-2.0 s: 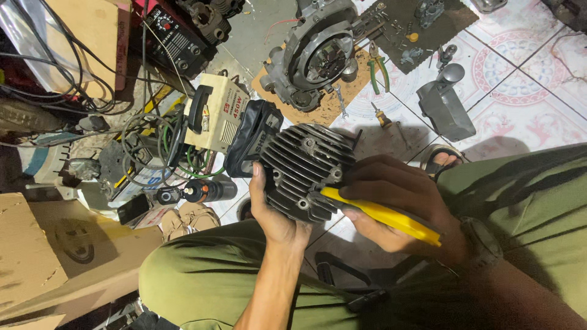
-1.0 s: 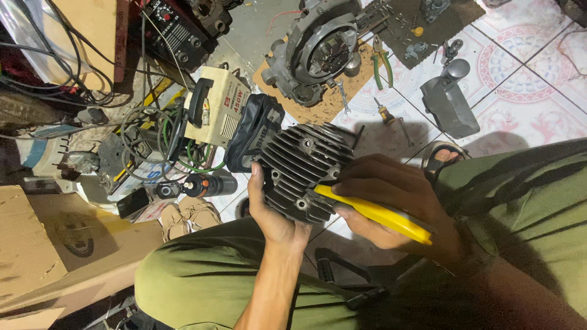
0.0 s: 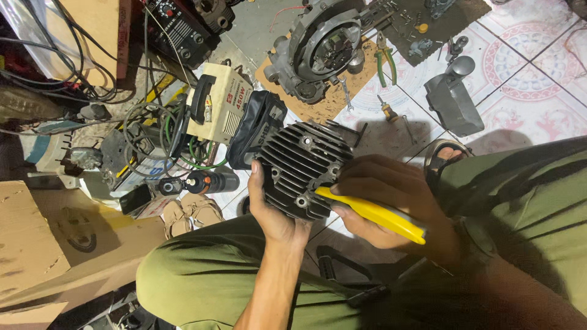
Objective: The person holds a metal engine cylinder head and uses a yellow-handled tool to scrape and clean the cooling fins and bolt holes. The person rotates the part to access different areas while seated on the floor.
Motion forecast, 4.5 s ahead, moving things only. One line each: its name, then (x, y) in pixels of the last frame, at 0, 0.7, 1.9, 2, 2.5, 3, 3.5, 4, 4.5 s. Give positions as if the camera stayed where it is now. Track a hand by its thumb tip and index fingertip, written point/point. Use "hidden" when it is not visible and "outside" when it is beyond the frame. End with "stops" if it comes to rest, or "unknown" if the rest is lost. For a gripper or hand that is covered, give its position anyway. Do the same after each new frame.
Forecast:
yellow-handled utility knife: (370, 213) (371, 210) (370, 207) (374, 205) (367, 207) (373, 202) (373, 200) (371, 201) (367, 209)
right hand: (335, 212)/(335, 195) (336, 207)/(337, 193) (334, 206)/(337, 192) (338, 203)/(338, 191) (334, 206)/(335, 193) (337, 201)/(338, 190) (338, 199)/(340, 185) (336, 197)/(339, 184) (332, 207)/(334, 189)

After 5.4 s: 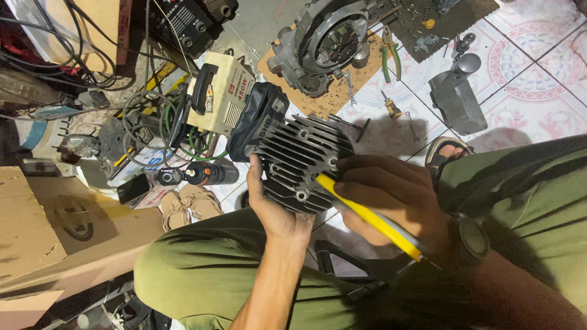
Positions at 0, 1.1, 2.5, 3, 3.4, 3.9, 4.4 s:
finned metal cylinder head: (304, 164) (286, 159) (290, 157) (288, 157) (286, 157) (276, 148) (266, 144)
yellow-handled utility knife: (368, 216) (381, 251) (367, 244) (362, 251) (356, 254) (386, 210) (366, 185)
left hand: (254, 161)/(281, 141) (234, 171)/(261, 140) (251, 178)/(250, 144) (248, 181)/(253, 153) (248, 186)/(247, 158) (227, 174)/(262, 137) (218, 174)/(246, 133)
right hand: (336, 210)/(338, 192) (355, 257)/(344, 233) (332, 235)/(341, 220) (334, 245)/(336, 234) (332, 247)/(331, 233) (351, 213)/(358, 199) (349, 186)/(354, 178)

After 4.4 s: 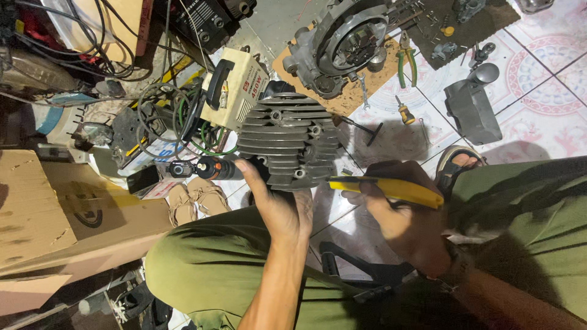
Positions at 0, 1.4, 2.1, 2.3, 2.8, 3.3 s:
finned metal cylinder head: (288, 142) (280, 144) (278, 153) (283, 154) (287, 171) (284, 165)
yellow-handled utility knife: (385, 189) (416, 168) (368, 232) (364, 229) (395, 211) (378, 228)
left hand: (239, 169)/(267, 130) (270, 176)/(248, 159) (227, 167)/(254, 137) (233, 171)/(262, 141) (240, 204)/(271, 165) (235, 193)/(260, 157)
right hand: (367, 189)/(373, 181) (371, 194)/(386, 181) (363, 251)/(354, 222) (361, 246)/(349, 219) (377, 214)/(376, 201) (365, 243)/(361, 220)

